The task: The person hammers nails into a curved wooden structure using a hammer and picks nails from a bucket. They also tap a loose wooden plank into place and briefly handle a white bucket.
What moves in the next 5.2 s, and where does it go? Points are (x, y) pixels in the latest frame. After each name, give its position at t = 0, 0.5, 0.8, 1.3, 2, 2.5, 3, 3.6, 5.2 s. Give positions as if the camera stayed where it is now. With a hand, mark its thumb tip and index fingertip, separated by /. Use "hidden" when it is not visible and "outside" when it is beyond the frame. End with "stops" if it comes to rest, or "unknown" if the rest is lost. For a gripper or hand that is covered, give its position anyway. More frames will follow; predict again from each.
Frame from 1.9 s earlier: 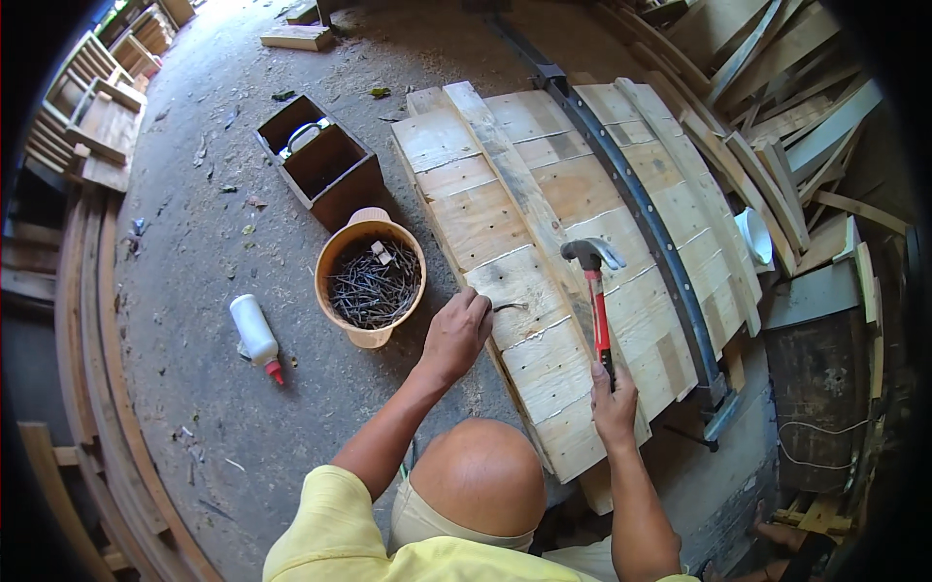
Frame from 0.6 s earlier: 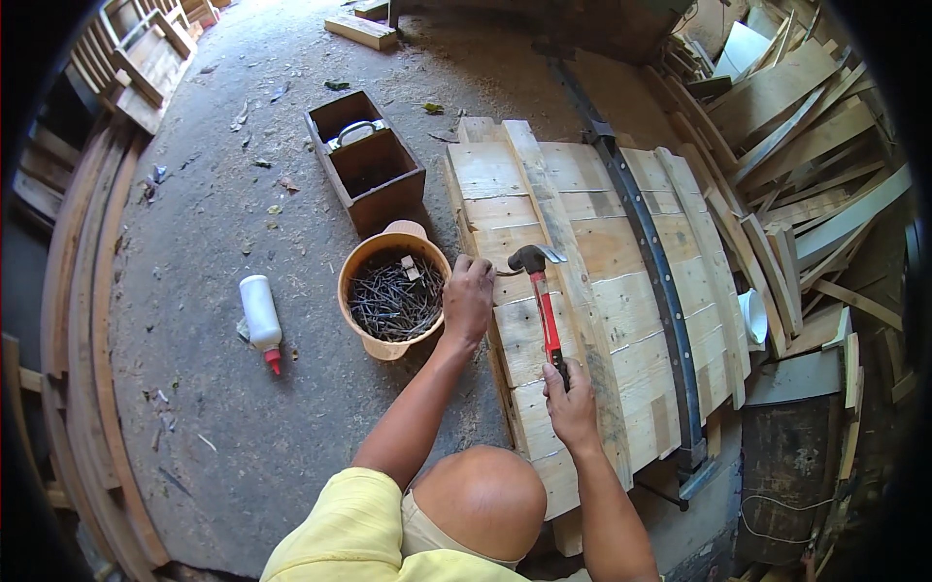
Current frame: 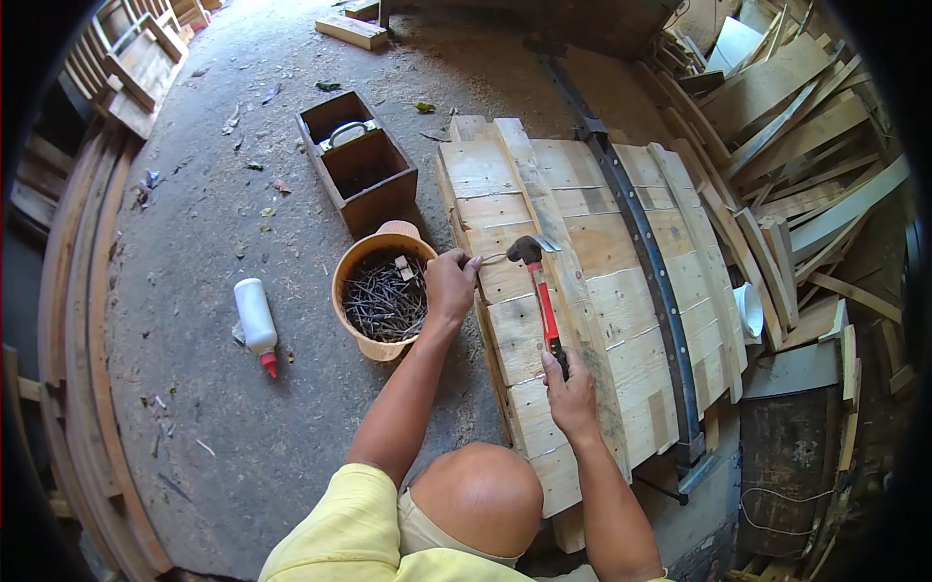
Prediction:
red-handled claw hammer: (545, 306) (539, 286) (541, 285) (535, 294) (539, 290) (637, 331) (626, 331) stops
left hand: (478, 258)/(469, 267) (479, 257)/(469, 269) (482, 260)/(471, 268) (480, 257)/(469, 268) (480, 257)/(470, 268) (370, 253)/(376, 251) (384, 292)/(390, 288) (378, 280)/(383, 276) (367, 288)/(368, 281)
right hand: (547, 354)/(549, 364) (544, 335)/(551, 341) (545, 333)/(555, 340) (551, 332)/(561, 336) (548, 332)/(560, 332) (627, 369)/(624, 385) (620, 370)/(622, 385) stops

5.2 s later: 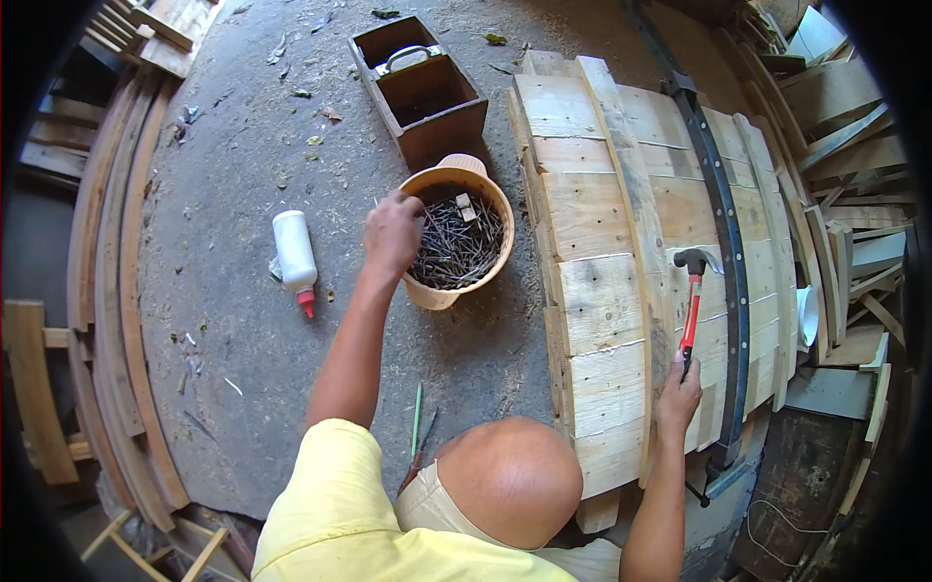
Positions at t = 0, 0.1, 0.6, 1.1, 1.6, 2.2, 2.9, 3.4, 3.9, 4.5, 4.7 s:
red-handled claw hammer: (692, 313) (691, 312) (691, 314) (688, 313) (691, 312) (689, 311) (634, 248) (623, 259) (628, 245) (606, 256) (627, 248)
long metal nail: hidden hidden hidden (427, 209) (449, 172) (562, 208) (567, 209) stops
left hand: (419, 226)/(421, 218) (442, 233)/(443, 230) (447, 233)/(446, 231) (439, 207)/(439, 205) (446, 185)/(445, 166) (546, 206)/(541, 203) stops
right hand: (679, 353)/(678, 366) (679, 353)/(678, 365) (680, 354)/(677, 366) (677, 353)/(675, 368) (679, 353)/(676, 368) (678, 352)/(676, 366) (627, 308)/(626, 315) (605, 309)/(616, 317) (619, 298)/(626, 303) stops

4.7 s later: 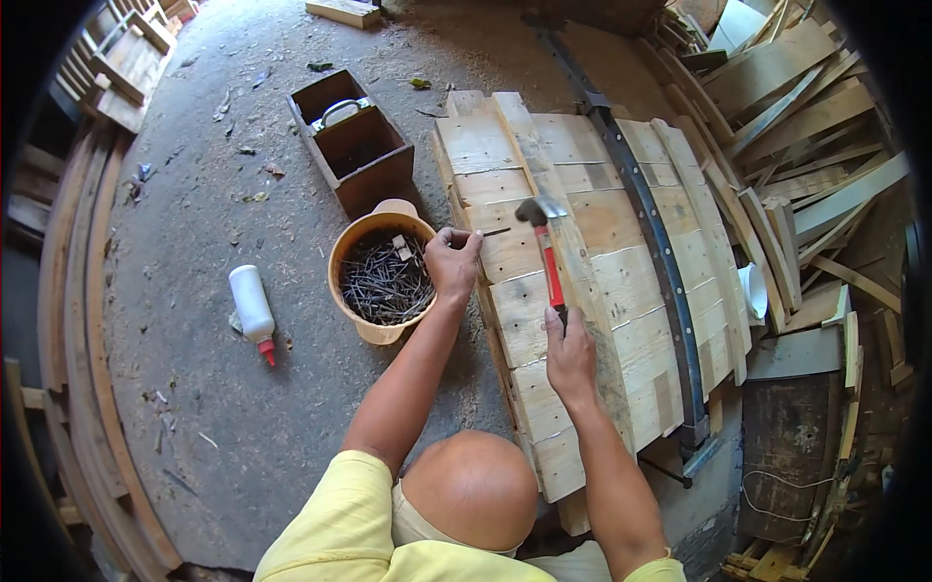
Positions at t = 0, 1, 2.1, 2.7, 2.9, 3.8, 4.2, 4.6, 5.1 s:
red-handled claw hammer: (549, 262) (521, 261) (503, 257) (513, 262) (513, 253) (686, 566) (710, 551) (731, 537) (801, 414)
long metal nail: (495, 233) (459, 229) (454, 222) hidden hidden hidden (794, 409) hidden hidden
left hand: (478, 232)/(470, 240) (444, 230)/(439, 227) (467, 224)/(469, 222) (470, 222)/(470, 218) (463, 219)/(463, 214) (614, 297)/(600, 276) (797, 419)/(791, 405) (687, 481)/(677, 486) (763, 429)/(753, 429)
right hand: (549, 308)/(560, 317) (524, 307)/(535, 309) (503, 302)/(522, 287) (514, 299)/(526, 292) (516, 297)/(525, 297) (683, 574)/(668, 579) outside (726, 554)/(723, 557) (805, 439)/(800, 435)

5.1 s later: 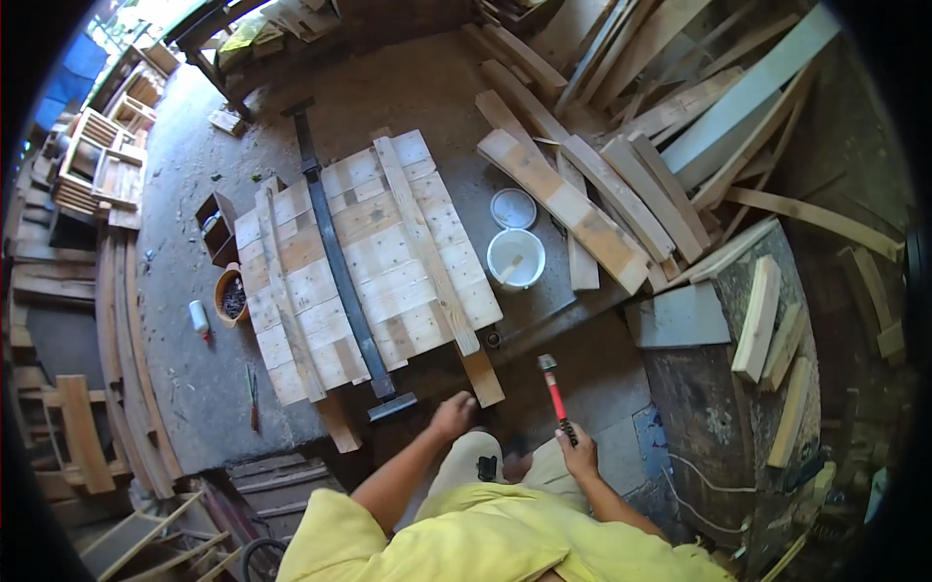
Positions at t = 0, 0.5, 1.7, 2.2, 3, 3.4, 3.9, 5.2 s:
red-handled claw hammer: (558, 400) (532, 328) (569, 296) (501, 290) (492, 291) (496, 272) (501, 261) (515, 256)
left hand: (474, 403)/(470, 401) (519, 399)/(516, 403) (453, 313)/(450, 314) (457, 319)/(452, 312) (457, 316)/(452, 313) (442, 359)/(455, 349) (447, 364)/(464, 352) (444, 362)/(456, 352)
right hand: (557, 434)/(564, 427) (555, 348)/(559, 342) (588, 305)/(596, 306) (530, 304)/(526, 301) (519, 299)/(525, 294) (523, 291)/(525, 292) (520, 285)/(533, 287) (526, 295)/(536, 295)

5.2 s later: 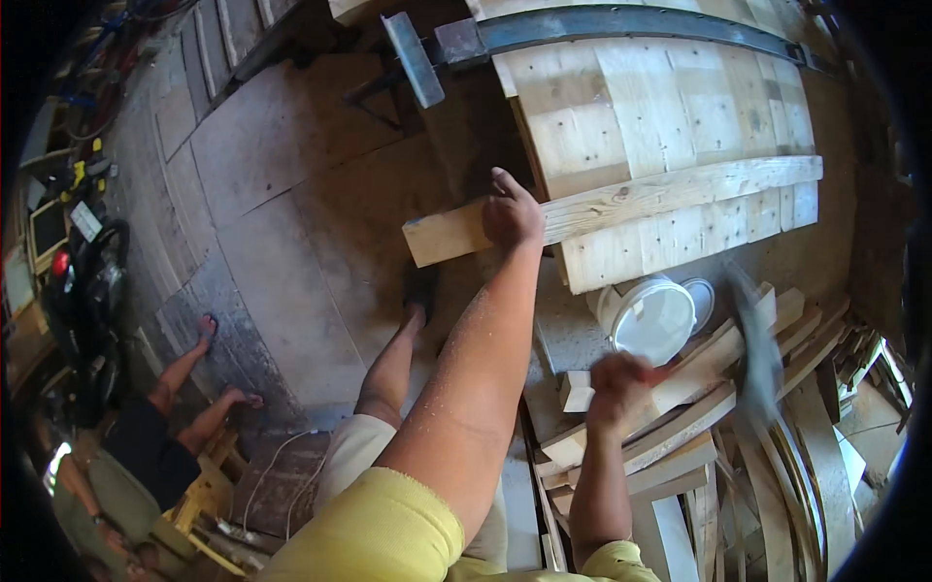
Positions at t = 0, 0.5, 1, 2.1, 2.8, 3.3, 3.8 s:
red-handled claw hammer: (692, 364) (610, 280) (633, 284) (607, 289) (572, 294) (755, 388) (718, 414)
left hand: (495, 164)/(507, 185) (502, 169)/(510, 189) (499, 167)/(510, 190) (494, 165)/(501, 183) (477, 165)/(469, 208) (473, 173)/(472, 219) (473, 170)/(475, 207)
right hand: (617, 363)/(611, 379) (602, 327)/(594, 344) (610, 323)/(599, 337) (586, 315)/(578, 327) (572, 331)/(572, 350) (742, 426)/(742, 434) (705, 441)/(709, 445)

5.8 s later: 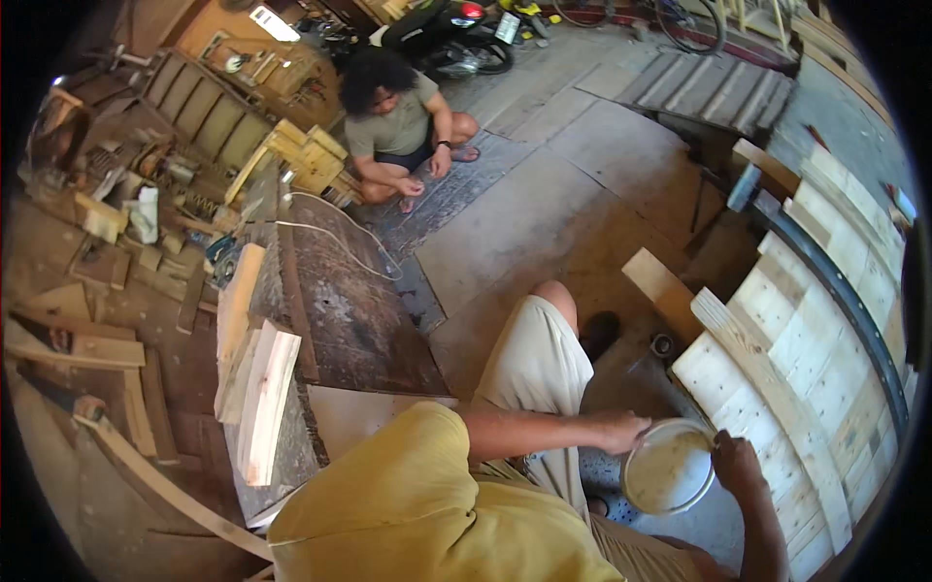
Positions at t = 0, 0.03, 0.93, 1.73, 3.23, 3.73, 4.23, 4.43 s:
white plastic bucket: (668, 470) (668, 470) (668, 470) (668, 470) (728, 556) outside hidden hidden
round white bucket lid: (670, 467) (671, 466) (669, 465) (668, 464) (732, 566) outside hidden hidden
left hand: (639, 440)/(641, 428) (640, 441)/(642, 428) (637, 446)/(652, 424) (647, 441)/(628, 451) (658, 418)/(680, 421) (682, 418)/(681, 419) (829, 433)/(830, 430) (843, 473)/(843, 471)
right hand: (716, 447)/(719, 443) (716, 449)/(720, 443) (714, 459)/(719, 458) (705, 460)/(709, 441) (729, 562)/(726, 578) unknown

